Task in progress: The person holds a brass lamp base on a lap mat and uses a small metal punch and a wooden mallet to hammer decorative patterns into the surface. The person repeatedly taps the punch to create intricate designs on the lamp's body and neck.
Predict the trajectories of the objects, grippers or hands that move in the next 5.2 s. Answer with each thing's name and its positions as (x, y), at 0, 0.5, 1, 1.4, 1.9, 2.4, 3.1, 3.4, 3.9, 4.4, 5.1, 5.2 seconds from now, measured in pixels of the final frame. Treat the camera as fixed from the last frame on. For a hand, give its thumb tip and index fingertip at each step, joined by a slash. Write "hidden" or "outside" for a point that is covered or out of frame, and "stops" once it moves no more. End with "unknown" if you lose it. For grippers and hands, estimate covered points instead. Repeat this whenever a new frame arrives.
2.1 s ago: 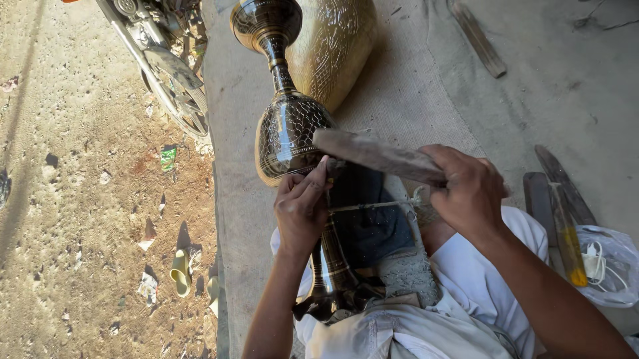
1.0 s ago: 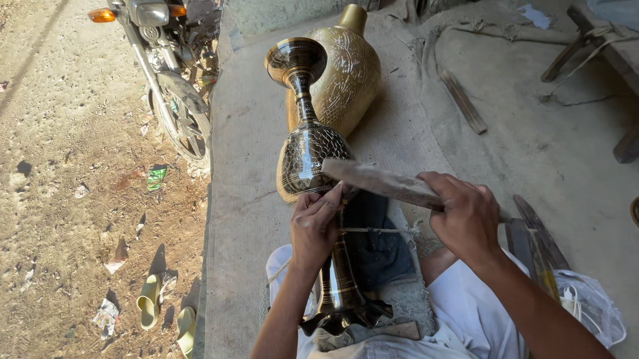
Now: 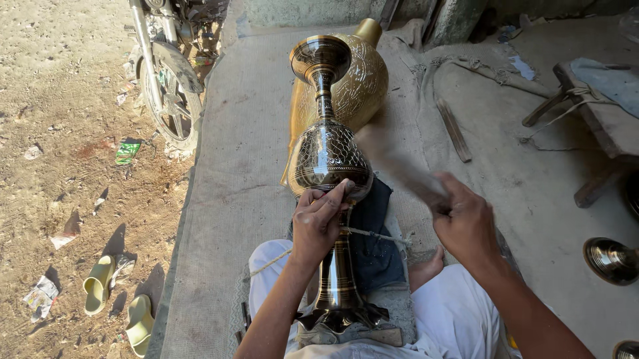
wooden mallet stick: (409, 174) (417, 191) (415, 182) (412, 182) (402, 176) (381, 167) (369, 164) (387, 174) (381, 172) (369, 168) (403, 179) (417, 174)
small metal punch: (348, 188) (341, 191) (341, 185) (328, 192) (321, 189) (315, 191) (309, 195) (310, 202) (310, 197) (307, 196) (307, 197) (293, 207)
left hand: (340, 206)/(345, 180) (338, 204)/(344, 178) (335, 206)/(342, 179) (334, 202)/(334, 180) (320, 204)/(324, 184) (319, 201)/(321, 182) (320, 202)/(318, 185) (320, 201)/(323, 189) (319, 197)/(325, 191) (320, 195)/(321, 187) (314, 205)/(309, 189) (312, 216)/(299, 194)
right hand: (438, 209)/(431, 178) (442, 204)/(434, 171) (442, 196)/(431, 166) (436, 191)/(417, 165) (430, 189)/(411, 159) (416, 184)/(402, 152) (415, 179)/(389, 154) (408, 176)/(386, 151) (410, 177)/(379, 151) (406, 175)/(381, 150) (439, 200)/(421, 173) (448, 198)/(444, 171)

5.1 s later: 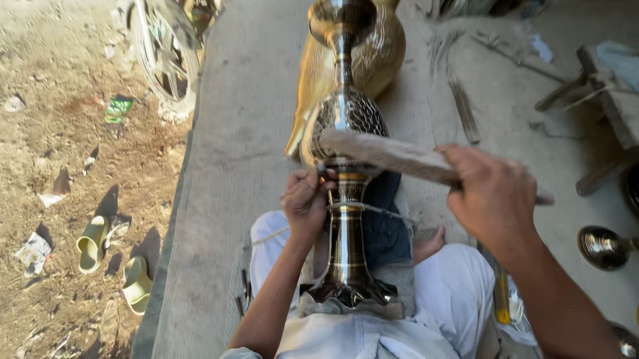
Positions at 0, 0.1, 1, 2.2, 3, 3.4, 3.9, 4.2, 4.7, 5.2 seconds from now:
wooden mallet stick: (424, 164) (437, 159) (427, 162) (398, 184) (396, 167) (396, 188) (392, 172) (415, 140) (394, 170) (404, 180)
small metal punch: (321, 172) (307, 181) (354, 193) (349, 195) (347, 195) (345, 198) (344, 198) (340, 198) stops
left hand: (328, 181)/(325, 163) (325, 192)/(314, 168) (339, 216)/(356, 183) (344, 217)/(348, 186) (333, 220)/(345, 188) (334, 221)/(344, 191) (339, 218)/(345, 192) stops
right hand: (458, 189)/(444, 159) (465, 187)/(466, 159) (418, 214)/(421, 188) (430, 211)/(417, 184) (423, 206)/(413, 183) (429, 206)/(418, 176) (423, 200)/(413, 175) (423, 194)/(419, 163) (433, 191)/(415, 168) (436, 188)/(414, 159)

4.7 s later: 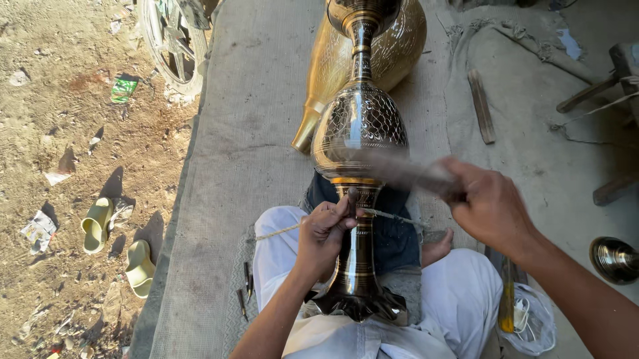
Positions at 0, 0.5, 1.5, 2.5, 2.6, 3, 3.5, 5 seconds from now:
wooden mallet stick: (411, 174) (421, 184) (476, 222) (418, 214) (428, 206) (438, 202) (409, 223) (439, 206)
small metal punch: (352, 198) (351, 201) (352, 227) (374, 233) (376, 233) (372, 233) (373, 237) (364, 242)
left hand: (352, 221)/(358, 196) (353, 219)/(355, 194) (358, 251)/(355, 211) (352, 258)/(375, 222) (349, 260)/(376, 224) (341, 260)/(371, 225) (347, 261)/(371, 230) (346, 262)/(366, 236)
right hand: (451, 198)/(434, 173) (455, 195)/(433, 163) (441, 256)/(450, 241) (435, 251)/(434, 228) (439, 252)/(437, 224) (432, 249)/(434, 222) (439, 254)/(435, 227) (447, 253)/(438, 220)

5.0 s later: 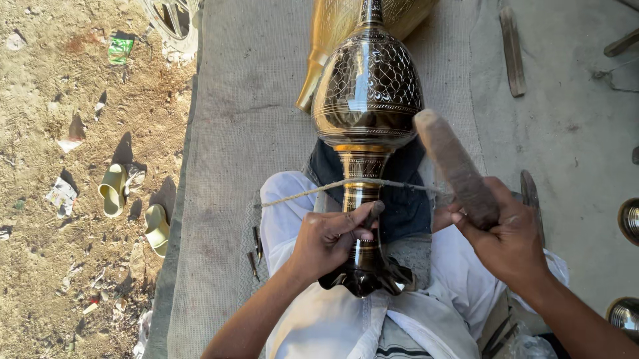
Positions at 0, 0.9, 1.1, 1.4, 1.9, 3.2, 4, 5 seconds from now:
wooden mallet stick: (459, 172) (455, 171) (457, 165) (449, 196) (447, 199) (450, 178) (390, 244) (407, 223)
small metal punch: (374, 211) (374, 213) (375, 211) (373, 211) (367, 211) (350, 213) (304, 196) (304, 152)
left hand: (356, 232)/(377, 206) (358, 228)/(375, 206) (358, 231)/(375, 206) (361, 229)/(374, 205) (359, 223)/(369, 205) (354, 224)/(358, 211) (316, 208)/(308, 180) (312, 172)/(302, 138)
right hand: (465, 221)/(457, 186) (479, 220)/(466, 186) (463, 213)/(460, 190) (477, 218)/(460, 188) (480, 210)/(464, 178) (477, 206)/(465, 172) (394, 296)/(394, 245) (404, 267)/(400, 241)

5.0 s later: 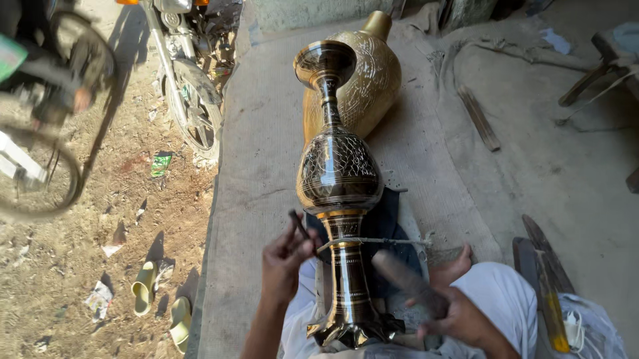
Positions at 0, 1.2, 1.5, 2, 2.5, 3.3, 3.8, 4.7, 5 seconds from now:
wooden mallet stick: (411, 285) (429, 207) (443, 190) (457, 189) (448, 199) (459, 176) (448, 184) (433, 176) (454, 161)
small metal punch: (303, 228) (377, 184) (382, 182) (382, 182) (377, 177) (379, 175) (374, 172) (363, 174) (362, 175)
left hand: (310, 245)/(300, 218) (359, 195)/(387, 174) (356, 196)/(387, 173) (351, 202)/(382, 174) (350, 195)/(381, 168) (352, 192)/(380, 165) (355, 190)/(376, 164) (347, 190)/(364, 170) (345, 190)/(360, 171)
right hand: (416, 332)/(409, 305) (458, 239)/(458, 209) (461, 233)/(475, 205) (474, 232)/(486, 202) (482, 232)/(479, 198) (478, 212)/(488, 178) (484, 209)/(474, 180) (479, 206)/(462, 170) (459, 193)/(475, 158)

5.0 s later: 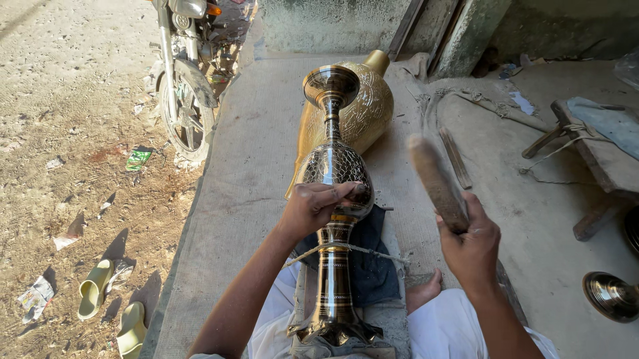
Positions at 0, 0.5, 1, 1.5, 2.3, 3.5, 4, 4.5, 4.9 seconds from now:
wooden mallet stick: (439, 187) (416, 200) (415, 199) (404, 184) (399, 186) (395, 189) (385, 185) (379, 175) (383, 188)
small metal punch: (356, 189) (350, 188) (338, 189) (341, 185) (333, 188) (323, 195) (319, 191) (317, 192) (313, 196)
left hand: (338, 202)/(356, 185) (334, 198)/(351, 181) (331, 198)/(346, 182) (336, 196)/(343, 181) (330, 195)/(339, 179) (324, 197)/(332, 189) (319, 196)/(327, 183) (317, 195)/(324, 185) (315, 195)/(324, 187)
right hand: (441, 217)/(458, 188) (445, 227)/(438, 195) (448, 218)/(437, 188) (436, 204)/(428, 180) (432, 203)/(420, 178) (423, 197)/(407, 175) (421, 199)/(402, 170) (409, 198)/(396, 172) (414, 196)/(395, 169)

